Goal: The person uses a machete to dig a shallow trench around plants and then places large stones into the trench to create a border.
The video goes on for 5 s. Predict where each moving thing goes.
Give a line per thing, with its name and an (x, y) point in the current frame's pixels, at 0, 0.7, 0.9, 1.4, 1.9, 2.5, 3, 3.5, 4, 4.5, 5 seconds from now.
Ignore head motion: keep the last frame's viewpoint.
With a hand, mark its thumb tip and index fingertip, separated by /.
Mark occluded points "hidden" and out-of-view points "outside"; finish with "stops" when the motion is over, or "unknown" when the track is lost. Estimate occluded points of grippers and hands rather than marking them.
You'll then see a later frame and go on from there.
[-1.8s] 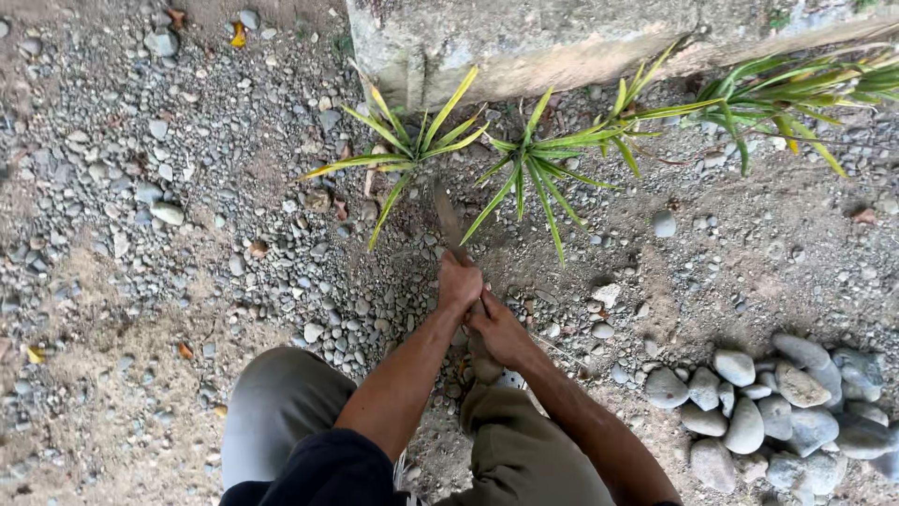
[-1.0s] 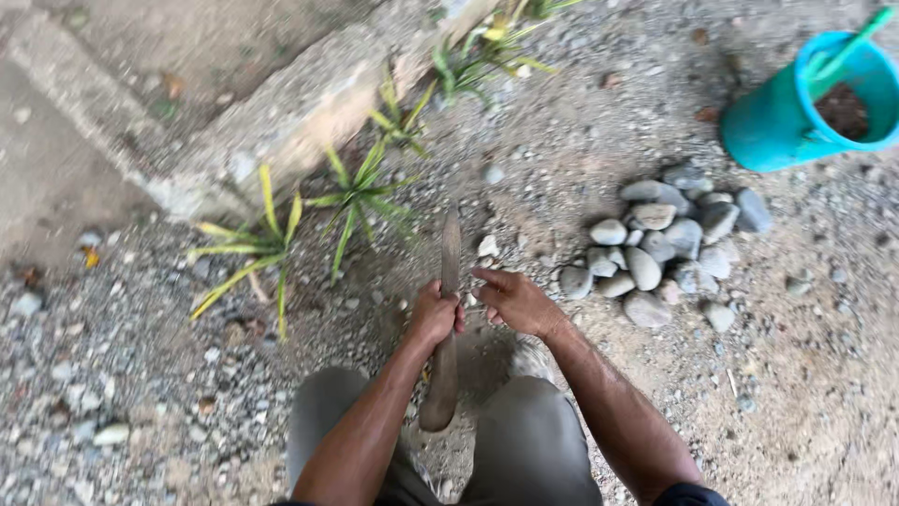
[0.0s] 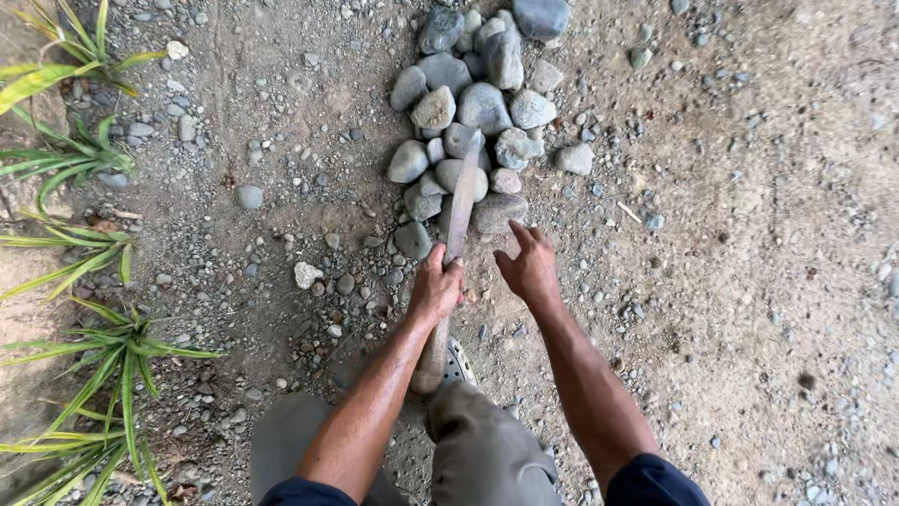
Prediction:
machete with wooden handle: (452, 260) (461, 265) (449, 270) (329, 309) outside outside outside outside outside outside outside
large speckled gray stone: (499, 214) (508, 239) (507, 246) (383, 305) outside outside outside outside (152, 487) (147, 490) outside
left hand: (460, 260)/(458, 254) (468, 269)/(457, 255) (457, 269)/(451, 259) (346, 325)/(349, 320) outside outside outside outside outside outside outside
right hand: (493, 258)/(511, 224) (500, 269)/(510, 224) (499, 276)/(508, 219) (377, 354)/(354, 272) outside outside outside outside (185, 489)/(128, 494) (179, 500)/(120, 494) outside

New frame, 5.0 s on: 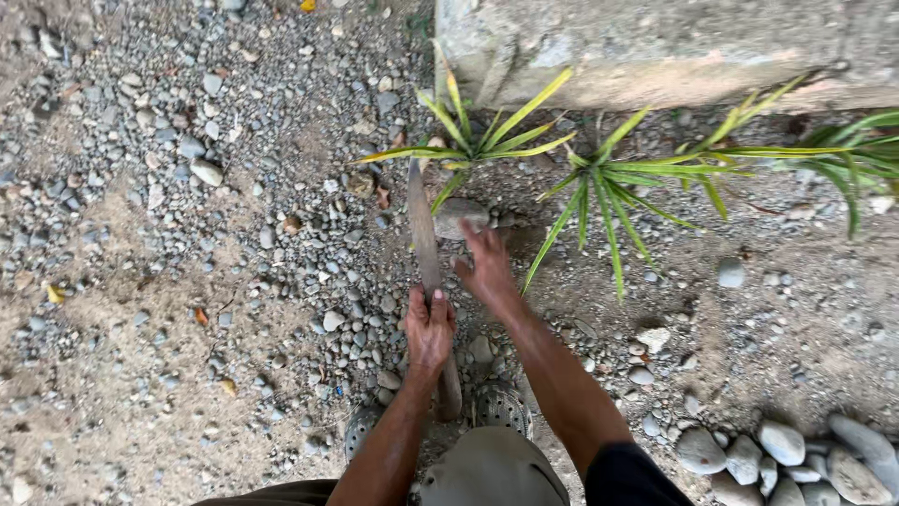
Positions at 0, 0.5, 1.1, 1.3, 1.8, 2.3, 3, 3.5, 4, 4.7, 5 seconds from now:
machete with wooden handle: (433, 285) (516, 347) (539, 319) (546, 311) (545, 310) (534, 321) (553, 333) (540, 319) (545, 300) (584, 336) (562, 326)
left hand: (440, 293)/(441, 299) (514, 322)/(517, 330) (534, 287)/(536, 293) (541, 278)/(541, 284) (542, 283)/(545, 288) (531, 296)/(532, 303) (551, 310)/(555, 314) (543, 299)/(544, 303) (546, 288)/(547, 288) (582, 313)/(577, 312) (562, 304)/(552, 302)
right hand: (453, 263)/(464, 224) (528, 404)/(524, 382) (547, 352)/(538, 339) (554, 342)/(546, 326) (553, 352)/(542, 334) (544, 366)/(535, 346) (567, 378)/(563, 341) (547, 341)/(553, 314) (547, 352)/(562, 314) (599, 370)/(599, 336) (570, 352)/(576, 327)

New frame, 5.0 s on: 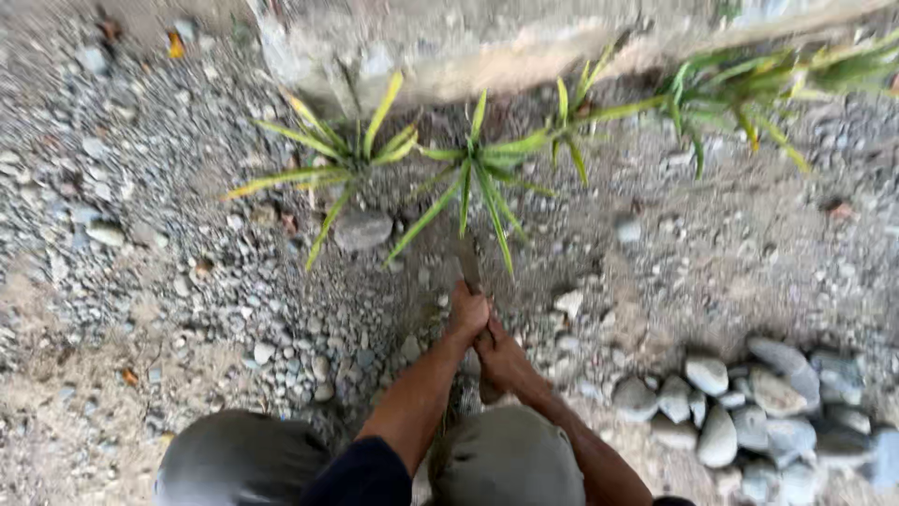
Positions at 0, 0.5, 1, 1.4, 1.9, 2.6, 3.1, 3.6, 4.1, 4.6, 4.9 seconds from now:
machete with wooden handle: (478, 309) (475, 319) (474, 305) (463, 298) (464, 308) (474, 319) (450, 293) (489, 314) (472, 292) (469, 288) (494, 309)
left hand: (481, 287)/(473, 287) (478, 290)/(478, 295) (480, 286)/(474, 283) (463, 274)/(463, 279) (468, 285)/(459, 282) (474, 286)/(466, 282) (455, 275)/(451, 275) (489, 296)/(481, 295) (478, 273)/(472, 273) (473, 263)/(463, 256) (494, 287)/(486, 284)
right hand: (477, 335)/(484, 309) (476, 351)/(482, 324) (480, 332)/(479, 311) (466, 327)/(466, 307) (470, 341)/(465, 308) (477, 347)/(475, 312) (450, 321)/(447, 305) (494, 353)/(489, 328) (468, 311)/(464, 292) (472, 323)/(476, 295) (499, 348)/(498, 307)

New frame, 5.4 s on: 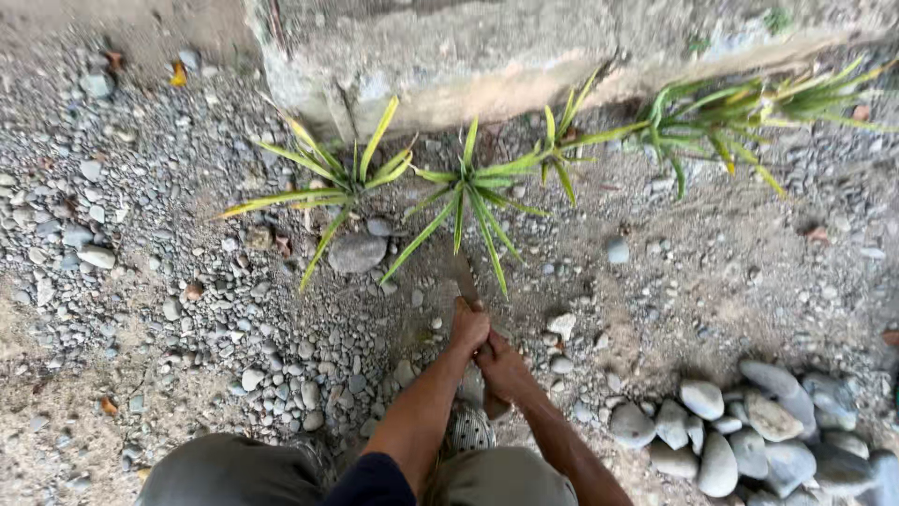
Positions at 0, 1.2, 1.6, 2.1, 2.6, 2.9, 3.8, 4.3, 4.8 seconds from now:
machete with wooden handle: (479, 330) (502, 333) (490, 310) (488, 326) (491, 312) (484, 307) (472, 308) (459, 304) (479, 325)
left hand: (482, 310)/(466, 304) (510, 314)/(501, 314) (493, 283)/(484, 284) (491, 305)/(486, 305) (498, 295)/(494, 295) (487, 285)/(480, 287) (475, 287)/(474, 290) (464, 281)/(464, 284) (478, 292)/(473, 296)
right hand: (483, 336)/(486, 320) (511, 366)/(508, 343) (487, 325)/(497, 301) (490, 357)/(492, 335) (494, 336)/(497, 313) (487, 337)/(490, 309) (476, 331)/(476, 304) (463, 323)/(469, 294) (480, 346)/(479, 316)

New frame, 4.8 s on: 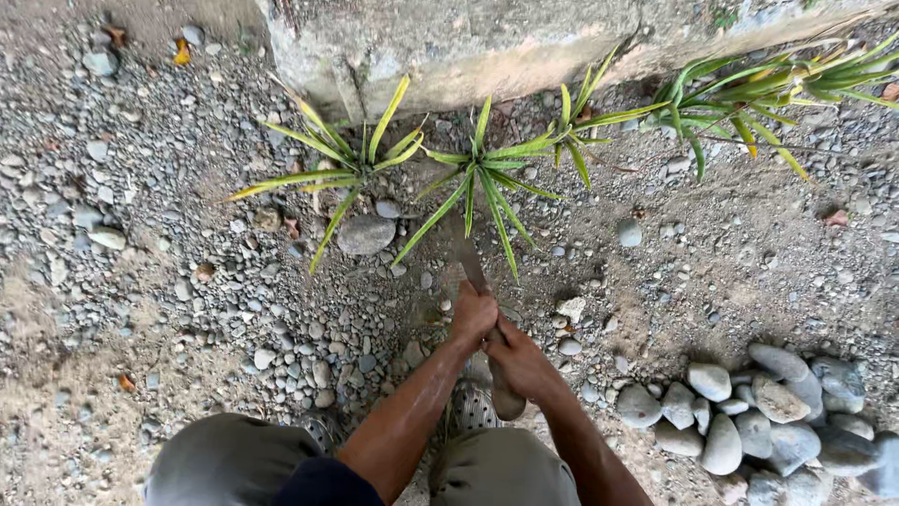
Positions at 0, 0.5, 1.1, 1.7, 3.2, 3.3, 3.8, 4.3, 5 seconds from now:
machete with wooden handle: (486, 319) (458, 312) (449, 297) (444, 300) (492, 336) (514, 344) (613, 427) (623, 448) (630, 439)
left hand: (485, 286)/(480, 290) (466, 298)/(451, 291) (450, 273)/(444, 272) (450, 282)/(441, 281) (508, 334)/(506, 327) (532, 345)/(526, 337) (624, 438)/(620, 430) (630, 454)/(623, 448) (636, 446)/(627, 438)
right hand: (487, 341)/(486, 310) (468, 352)/(473, 325) (449, 321)/(447, 306) (454, 331)/(447, 313) (540, 296)/(554, 257) (560, 311)/(578, 274) (666, 444)/(706, 433) (669, 472)/(706, 469) (682, 451)/(720, 444)

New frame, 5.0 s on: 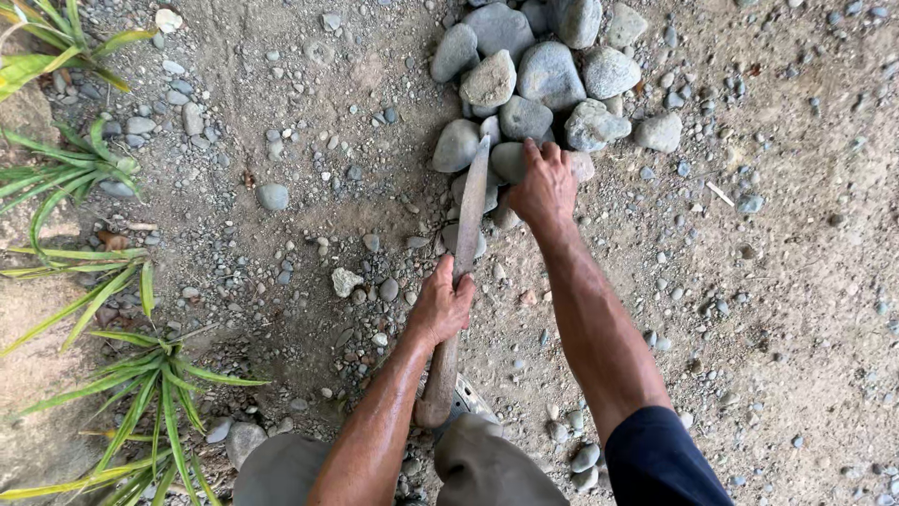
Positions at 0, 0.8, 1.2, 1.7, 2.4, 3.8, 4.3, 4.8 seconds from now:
machete with wooden handle: (461, 278) (403, 321) (293, 445) outside outside outside outside outside
smooth oval gray stone: (514, 163) (475, 195) (221, 496) outside outside (166, 465) (167, 454) (164, 465)
left hand: (469, 276)/(461, 277) (416, 321)/(411, 323) (310, 454)/(308, 440) outside outside outside outside outside
right hand: (518, 192)/(530, 139) (483, 235)/(499, 162) (290, 463)/(230, 441) outside outside (207, 445)/(155, 451) (200, 430)/(160, 441) (196, 459)/(151, 450)

